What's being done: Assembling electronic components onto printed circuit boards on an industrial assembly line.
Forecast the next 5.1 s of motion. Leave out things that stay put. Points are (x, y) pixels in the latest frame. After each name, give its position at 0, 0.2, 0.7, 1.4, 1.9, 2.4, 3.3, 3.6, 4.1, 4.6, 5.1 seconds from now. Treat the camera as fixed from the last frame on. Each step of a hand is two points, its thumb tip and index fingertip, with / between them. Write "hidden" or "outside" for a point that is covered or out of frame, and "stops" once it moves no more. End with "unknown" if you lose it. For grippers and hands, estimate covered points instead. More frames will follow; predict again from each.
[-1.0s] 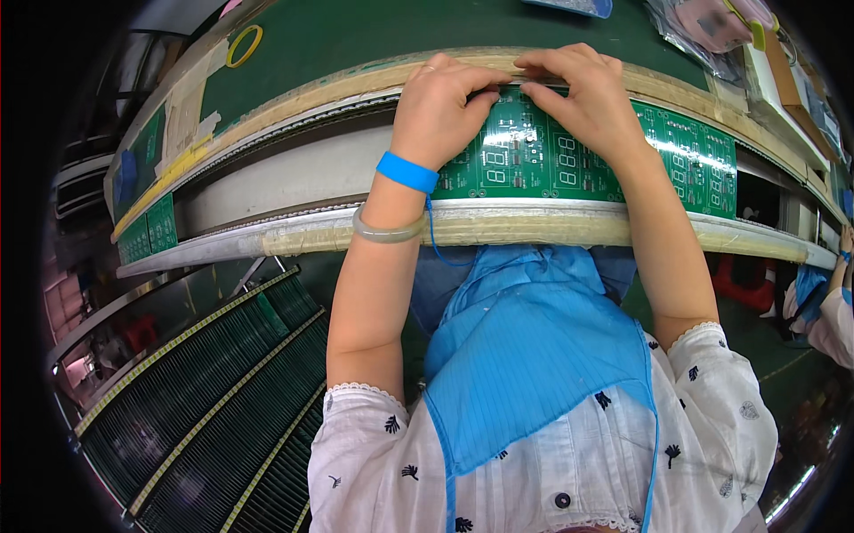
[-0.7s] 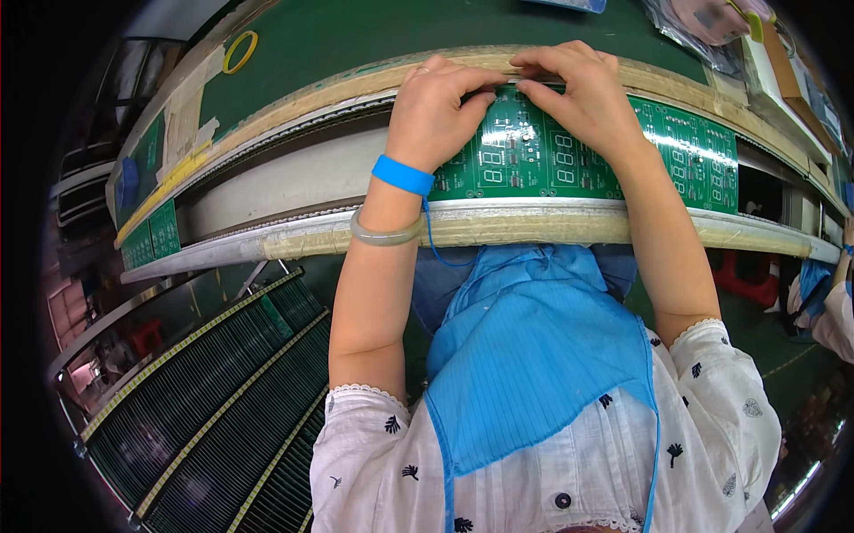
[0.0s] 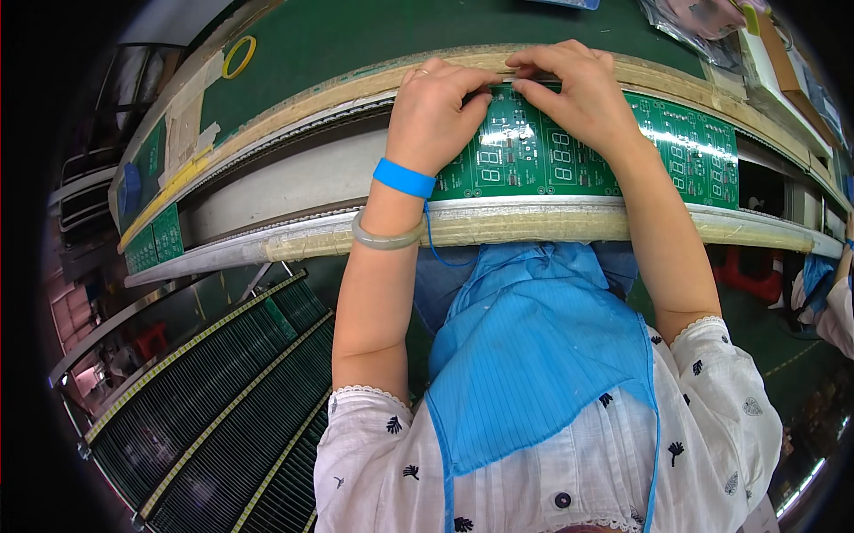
green circuit board: (479, 143) (479, 143) (476, 140) (565, 140) (574, 140) stops
green circuit board: (598, 157) (598, 157) (605, 147) (672, 154) (671, 164) stops
green circuit board: (698, 156) (698, 156) (706, 157) (764, 174) (750, 172) stops
small clear LED: hidden hidden hidden hidden hidden hidden (562, 46) (558, 58) (555, 63) (557, 65) (570, 75)
small clear LED: hidden hidden hidden hidden hidden outside (607, 61) (590, 87) (588, 94) (587, 96) hidden
left hand: (486, 96)/(494, 80) (486, 99)/(490, 88) (420, 106)/(410, 89) (492, 118)/(492, 84) outside outside (554, 33)/(555, 26) (552, 61)/(554, 52) (550, 71)/(551, 55) (552, 72)/(551, 59) (563, 80)/(563, 72)
right hand: (523, 86)/(514, 62) (525, 86)/(517, 63) (543, 65)/(534, 44) outside outside outside (618, 67)/(609, 55) (602, 91)/(590, 75) (600, 99)/(585, 85) (602, 104)/(584, 83) (601, 99)/(593, 69)

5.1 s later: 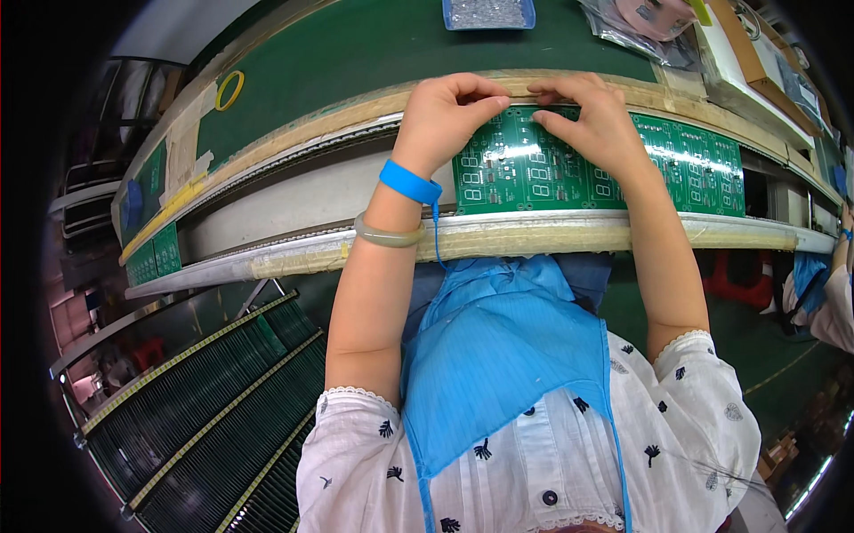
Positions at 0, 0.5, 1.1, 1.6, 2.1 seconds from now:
small clear LED: (510, 97) (518, 111) (519, 114) (519, 116) hidden
left hand: (502, 102)/(504, 94) (513, 112)/(510, 107) (513, 113)/(512, 110) (515, 115)/(513, 111) (491, 36)/(483, 35)
right hand: (544, 117)/(536, 88) (547, 113)/(541, 86) (545, 113)/(540, 87) (545, 113)/(540, 88) (538, 46)/(534, 39)

